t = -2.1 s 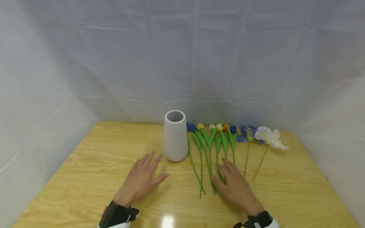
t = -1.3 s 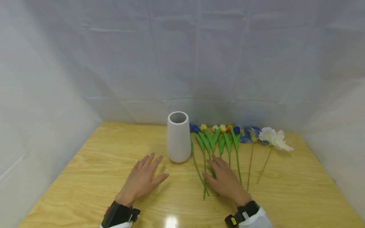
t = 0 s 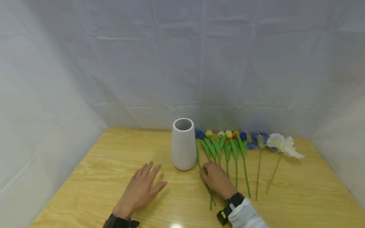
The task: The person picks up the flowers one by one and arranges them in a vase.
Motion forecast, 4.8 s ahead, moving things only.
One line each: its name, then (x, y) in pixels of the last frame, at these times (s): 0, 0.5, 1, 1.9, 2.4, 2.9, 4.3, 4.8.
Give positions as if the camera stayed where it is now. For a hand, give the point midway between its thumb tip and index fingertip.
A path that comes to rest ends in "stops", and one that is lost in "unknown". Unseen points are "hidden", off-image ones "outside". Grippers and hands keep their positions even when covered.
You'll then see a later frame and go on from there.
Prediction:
blue tulip: (199, 162) (198, 162) (200, 159) (209, 147) (214, 148) (217, 150) (218, 156) (218, 156)
left hand: (159, 172) (159, 172) (158, 172) (159, 168) (163, 164) (167, 160) (176, 141) (181, 145)
right hand: (196, 169) (199, 173) (196, 172) (202, 162) (206, 163) (210, 166) (211, 170) (211, 170)

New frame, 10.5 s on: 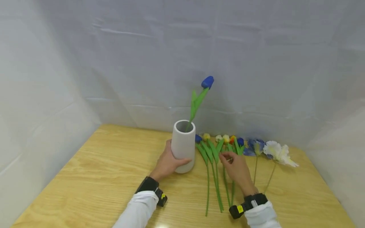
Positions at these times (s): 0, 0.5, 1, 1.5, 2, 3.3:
blue tulip: (208, 166) (208, 166) (208, 166) (208, 166) (208, 165) (238, 128)
right hand: (214, 154) (215, 167) (206, 171) (203, 173) (206, 174) (223, 135)

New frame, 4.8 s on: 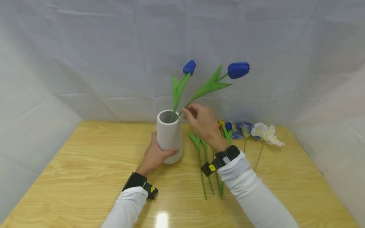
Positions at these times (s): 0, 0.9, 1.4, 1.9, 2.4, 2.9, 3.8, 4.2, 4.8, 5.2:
blue tulip: (190, 102) (176, 115) stops
pale yellow tulip: (199, 151) (199, 151) (199, 151) (199, 151) (199, 151) (199, 151) (199, 152) (200, 153) (200, 146) (206, 137)
right hand: (179, 111) (183, 123) (193, 132) (197, 141) (201, 148) (200, 153) (195, 162) (194, 161) (195, 153) (199, 144)

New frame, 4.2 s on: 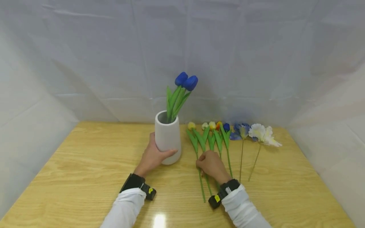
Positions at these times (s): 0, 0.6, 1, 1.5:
pale yellow tulip: (197, 153) (197, 146) (204, 138) (217, 124)
right hand: (192, 162) (192, 153) (197, 145) (206, 135)

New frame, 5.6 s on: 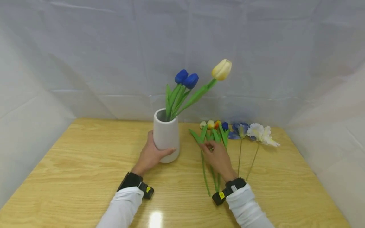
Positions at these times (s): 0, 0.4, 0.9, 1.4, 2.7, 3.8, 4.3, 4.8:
white tulip: (202, 150) (202, 150) (202, 150) (200, 150) (200, 153) (205, 154) (216, 137) (228, 121)
right hand: (196, 145) (198, 150) (197, 156) (197, 160) (199, 164) (201, 157) (207, 142) (216, 127)

